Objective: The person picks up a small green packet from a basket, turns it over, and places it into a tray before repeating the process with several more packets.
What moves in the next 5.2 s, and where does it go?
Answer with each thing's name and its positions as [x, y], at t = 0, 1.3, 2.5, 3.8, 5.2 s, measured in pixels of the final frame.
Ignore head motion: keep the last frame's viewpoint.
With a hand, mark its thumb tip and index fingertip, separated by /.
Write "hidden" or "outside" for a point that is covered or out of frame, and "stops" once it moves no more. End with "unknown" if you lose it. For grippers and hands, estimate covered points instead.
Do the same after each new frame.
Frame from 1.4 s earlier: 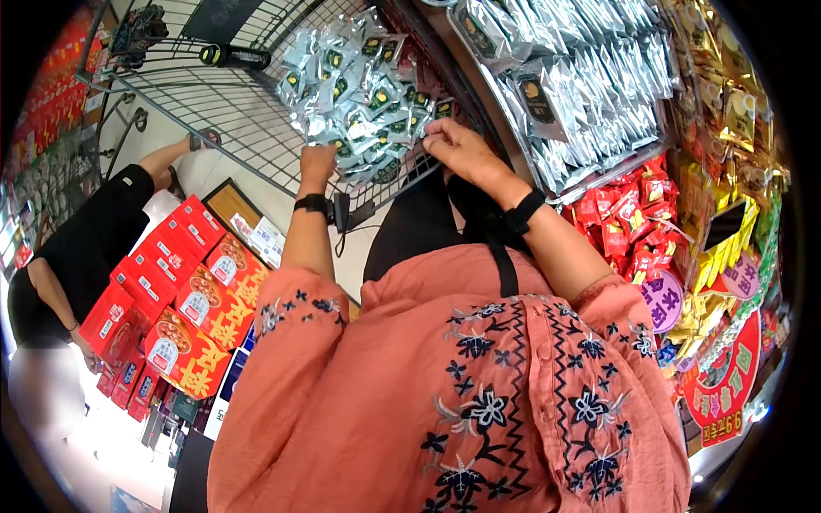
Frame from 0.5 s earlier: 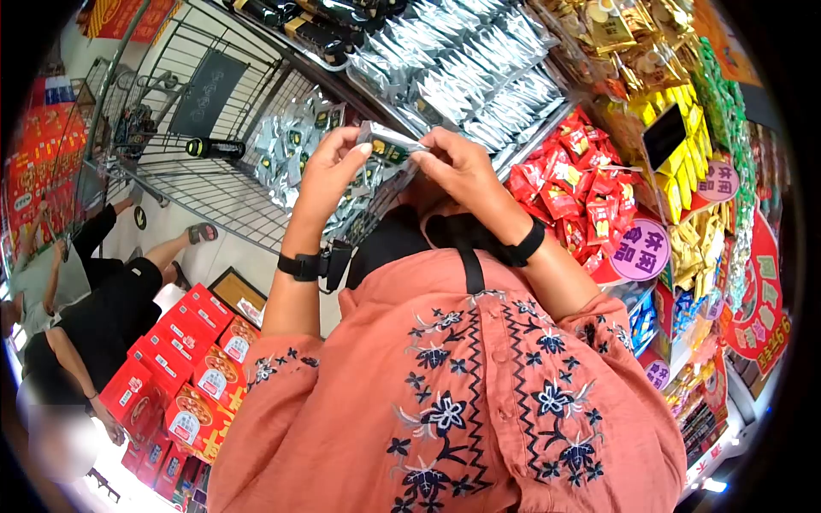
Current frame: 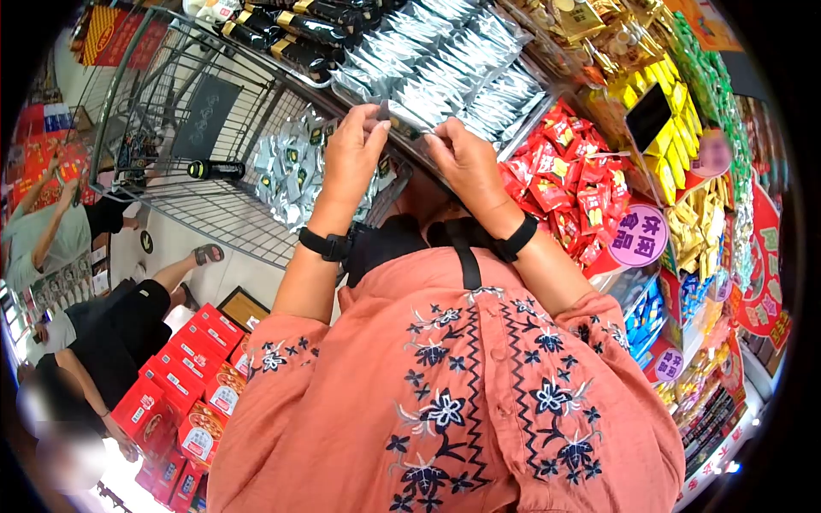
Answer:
small silver and green snack packet: hidden hidden hidden [320, 197] [404, 139]
left hand: [383, 125]/[375, 110] [407, 134]/[385, 101] [312, 181]/[311, 185] [321, 193]/[324, 198] [381, 141]/[377, 127]
right hand: [430, 139]/[439, 137] [426, 146]/[432, 135] [376, 195]/[371, 189] [376, 198]/[372, 197] [418, 153]/[425, 140]

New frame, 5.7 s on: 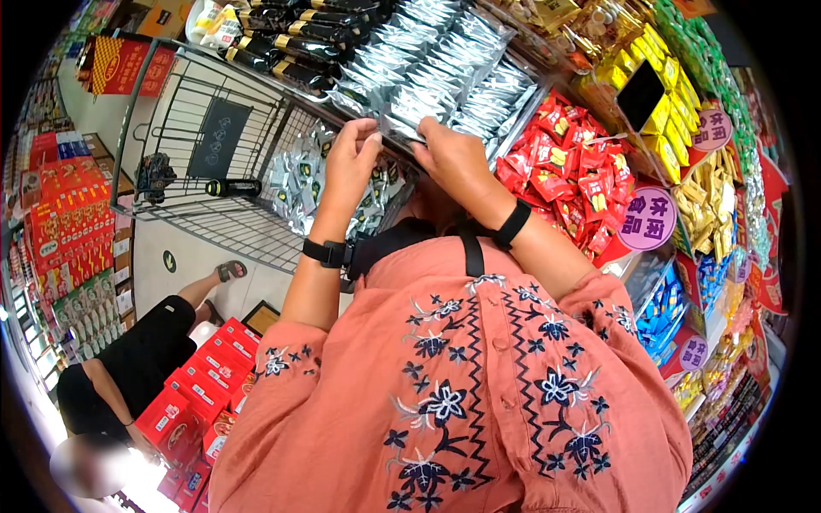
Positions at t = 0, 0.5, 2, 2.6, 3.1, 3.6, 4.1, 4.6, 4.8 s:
left hand: [377, 135]/[375, 124] [386, 137]/[380, 118] [393, 123]/[383, 130] [399, 124]/[386, 135] [398, 126]/[386, 138] [375, 125]/[366, 133] [360, 96]/[329, 92] [364, 99]/[335, 95] [353, 105]/[331, 100]
right hand: [417, 147]/[429, 136] [414, 147]/[425, 137] [416, 147]/[426, 137] [415, 144]/[421, 138] [419, 146]/[430, 140] [415, 150]/[431, 139] [420, 142]/[431, 136] [425, 139]/[436, 134] [433, 135]/[442, 132]

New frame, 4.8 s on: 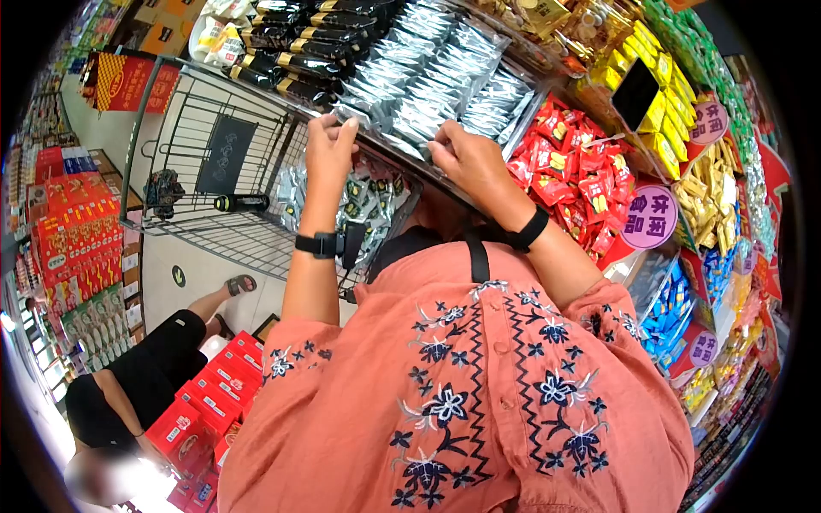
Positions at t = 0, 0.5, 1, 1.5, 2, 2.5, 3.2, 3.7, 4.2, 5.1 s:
left hand: [356, 120]/[334, 115] [402, 150]/[391, 131] [424, 154]/[411, 118] [444, 159]/[447, 127] [533, 96]/[520, 72] [516, 81]/[493, 59] [377, 149]/[373, 139] [339, 229]/[334, 230] [351, 199]/[333, 199] [312, 205]/[312, 205]
right hand: [434, 146]/[442, 143] [431, 155]/[441, 148] [484, 140]/[485, 139] [529, 178]/[527, 178] [566, 196]/[563, 194] [573, 206]/[570, 203] [546, 205]/[540, 199] [428, 227]/[422, 213] [393, 230]/[392, 220] [387, 201]/[382, 190]

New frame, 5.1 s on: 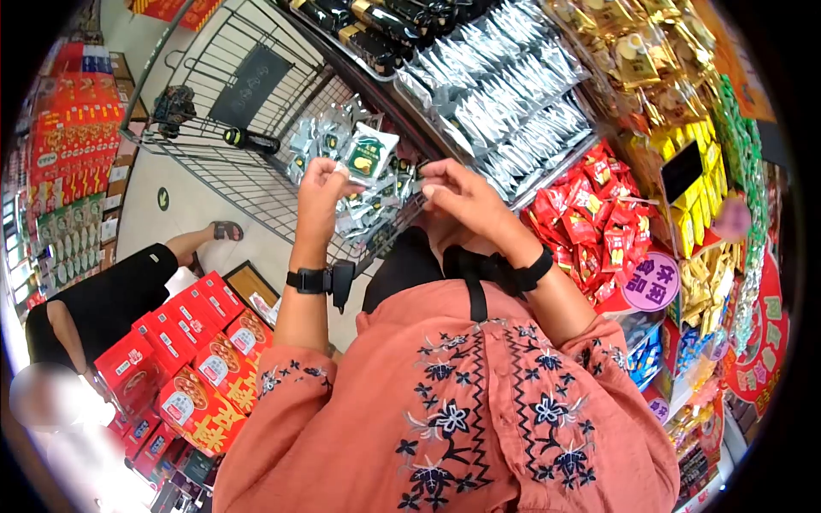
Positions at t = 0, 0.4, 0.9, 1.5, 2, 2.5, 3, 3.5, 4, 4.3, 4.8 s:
small silver and green snack packet: [367, 154] [469, 159] [542, 173] [537, 169] [528, 169] [553, 150] [591, 115] [592, 109] stops
left hand: [343, 168]/[342, 167] [450, 176]/[444, 172] [554, 185]/[545, 166] [548, 167]/[539, 161] [524, 164]/[517, 162] [539, 162]/[532, 149] [605, 134]/[597, 113] [615, 128]/[603, 104] [617, 130]/[605, 103] [615, 127]/[598, 100] [621, 126]/[600, 97]
right hand: [429, 190]/[423, 175] [506, 179]/[492, 171] [585, 204]/[579, 187] [574, 197]/[571, 199] [562, 187]/[559, 190] [584, 173]/[581, 171] [612, 128]/[609, 126] [596, 115]/[591, 113] [601, 119]/[595, 117] [608, 122]/[600, 119] [610, 124]/[604, 125]

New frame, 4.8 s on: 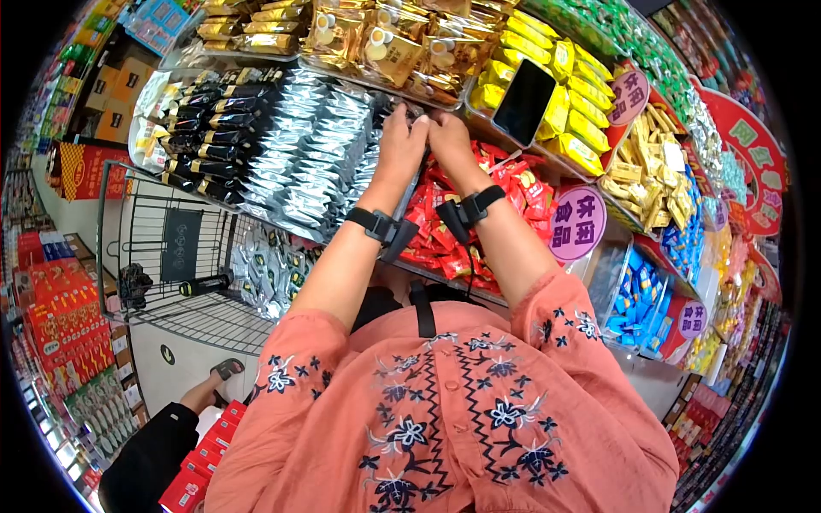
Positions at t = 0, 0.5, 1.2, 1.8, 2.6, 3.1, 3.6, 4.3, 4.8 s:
small silver and green snack packet: hidden hidden hidden hidden hidden [274, 277] [266, 288] [296, 256] [335, 224]
left hand: [425, 118]/[400, 104] [424, 120]/[399, 106] [416, 128]/[393, 115] [275, 270]/[281, 273] [271, 284]/[261, 279] [282, 278]/[271, 272] [253, 289]/[260, 282] [293, 288]/[273, 265] [296, 251]/[303, 237]
right hand: [427, 119]/[428, 122] [428, 123]/[424, 116] [446, 133]/[440, 123] [354, 255]/[355, 259] [313, 284]/[319, 288] [320, 288]/[323, 291] [299, 287]/[301, 287] [294, 241]/[287, 248] [352, 216]/[336, 216]

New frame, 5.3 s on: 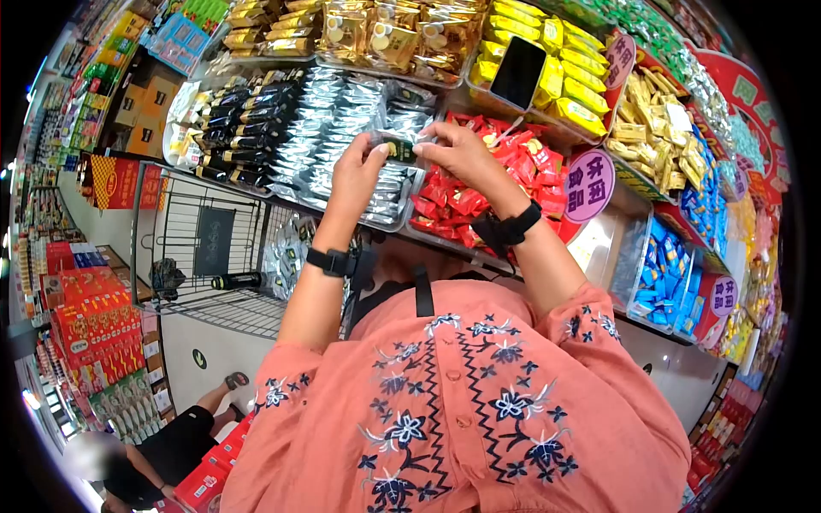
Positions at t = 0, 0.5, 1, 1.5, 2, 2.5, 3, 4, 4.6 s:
small silver and green snack packet: [400, 150] [413, 108] [416, 101] [417, 99] [407, 100] stops
small silver and green snack packet: hidden hidden hidden hidden hidden hidden [299, 277] [289, 262] [333, 234]
left hand: [385, 148]/[386, 144] [416, 127]/[401, 118] [426, 105]/[403, 93] [429, 102]/[402, 93] [365, 128]/[358, 117] [290, 280]/[283, 282] [307, 276]/[294, 278] [280, 274]/[280, 256] [309, 234]/[317, 226]
right hand: [418, 148]/[421, 148] [433, 104]/[432, 106] [429, 100]/[431, 103] [435, 102]/[436, 101] [395, 127]/[394, 134] [334, 264]/[340, 266] [336, 270]/[342, 271] [325, 249]/[324, 248] [351, 217]/[348, 219]

